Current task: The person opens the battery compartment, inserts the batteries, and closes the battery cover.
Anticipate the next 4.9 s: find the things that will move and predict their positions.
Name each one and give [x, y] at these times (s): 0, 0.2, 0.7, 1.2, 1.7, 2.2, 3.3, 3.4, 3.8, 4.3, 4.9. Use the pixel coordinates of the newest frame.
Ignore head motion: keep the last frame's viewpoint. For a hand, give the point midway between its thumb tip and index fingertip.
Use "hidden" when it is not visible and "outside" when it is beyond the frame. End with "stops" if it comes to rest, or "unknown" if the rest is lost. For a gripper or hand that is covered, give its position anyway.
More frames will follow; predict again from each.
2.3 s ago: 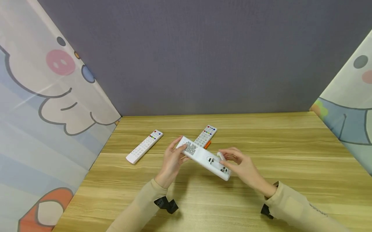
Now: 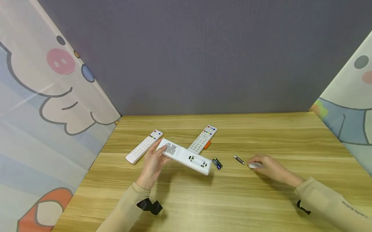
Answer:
white remote with QR code: [184, 157] [184, 157] [185, 157] [185, 157] [185, 157] [185, 157] [186, 159] [186, 159] [188, 159] [191, 159] [195, 160]
black battery with silver tip: [239, 160] [239, 160] [239, 160] [239, 160] [239, 160] [239, 159] [236, 156] [235, 156] [231, 156] [224, 158] [217, 161]
left hand: [162, 145] [161, 145] [162, 146] [162, 146] [163, 146] [162, 146] [163, 148] [163, 147] [166, 147] [169, 147] [173, 147]
right hand: [255, 170] [254, 170] [252, 170] [246, 162] [240, 158] [237, 158] [235, 158] [234, 158] [231, 159] [223, 159] [215, 160]

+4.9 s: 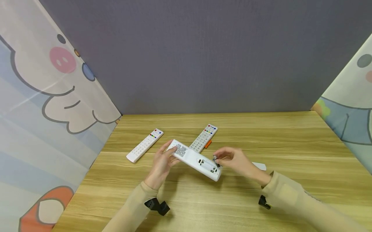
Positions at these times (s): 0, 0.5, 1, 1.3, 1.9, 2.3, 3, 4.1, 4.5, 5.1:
white remote with QR code: [195, 160] [197, 160] [199, 160] [199, 160] [197, 158] [197, 158] [197, 158] [191, 161] [187, 161] [183, 161]
black battery with silver tip: [217, 162] [214, 164] [212, 166] [212, 166] [212, 167] [212, 167] [212, 167] [204, 169] [200, 169] [196, 168]
left hand: [173, 147] [176, 146] [177, 146] [177, 145] [176, 144] [176, 145] [176, 145] [169, 148] [165, 148] [161, 148]
right hand: [215, 161] [212, 162] [210, 165] [209, 167] [208, 173] [210, 175] [210, 176] [212, 169] [217, 163] [221, 160]

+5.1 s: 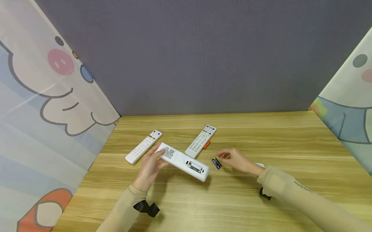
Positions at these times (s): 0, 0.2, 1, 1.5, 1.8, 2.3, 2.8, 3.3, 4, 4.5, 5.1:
black battery with gold tip: [218, 162] [218, 162] [217, 160] [216, 160] [216, 160] [216, 160] [216, 160] [216, 159] [213, 161] [209, 163] [208, 165]
right hand: [220, 161] [219, 161] [217, 162] [216, 161] [216, 162] [217, 161] [216, 162] [216, 161] [216, 160] [214, 167] [212, 172]

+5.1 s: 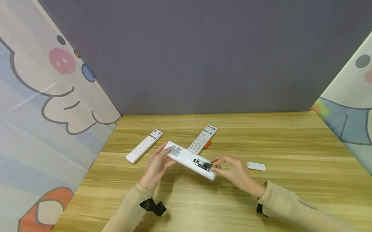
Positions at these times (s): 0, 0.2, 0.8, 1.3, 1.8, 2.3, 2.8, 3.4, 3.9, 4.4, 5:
black battery with silver tip: [202, 167] [202, 167] [204, 168] [204, 168] [205, 169] [206, 168] [207, 169] [208, 171] [206, 171] stops
right hand: [213, 173] [213, 172] [210, 171] [215, 167] [214, 168] [213, 168] [214, 168] [216, 170] [228, 169] [242, 165] [248, 165]

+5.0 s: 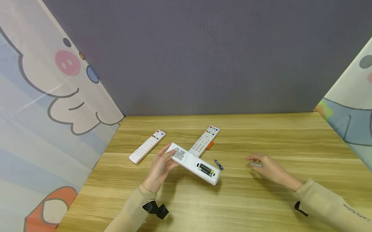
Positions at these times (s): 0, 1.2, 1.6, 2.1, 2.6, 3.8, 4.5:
white battery cover: [257, 165] [256, 166] [256, 166] [251, 164] [244, 164] [227, 164] [220, 161]
right hand: [251, 165] [254, 168] [253, 169] [248, 166] [242, 165] [226, 161] [216, 164]

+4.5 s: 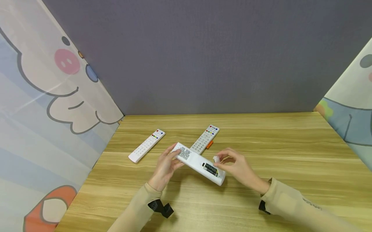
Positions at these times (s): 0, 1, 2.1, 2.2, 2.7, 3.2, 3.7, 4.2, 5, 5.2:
white battery cover: [219, 161] [215, 171] [216, 175] [216, 175] [216, 174] [212, 170] [214, 169] [214, 169] hidden hidden
right hand: [215, 164] [210, 172] [210, 179] [210, 179] [210, 178] [215, 179] [217, 180] [215, 181] [213, 184] [213, 185]

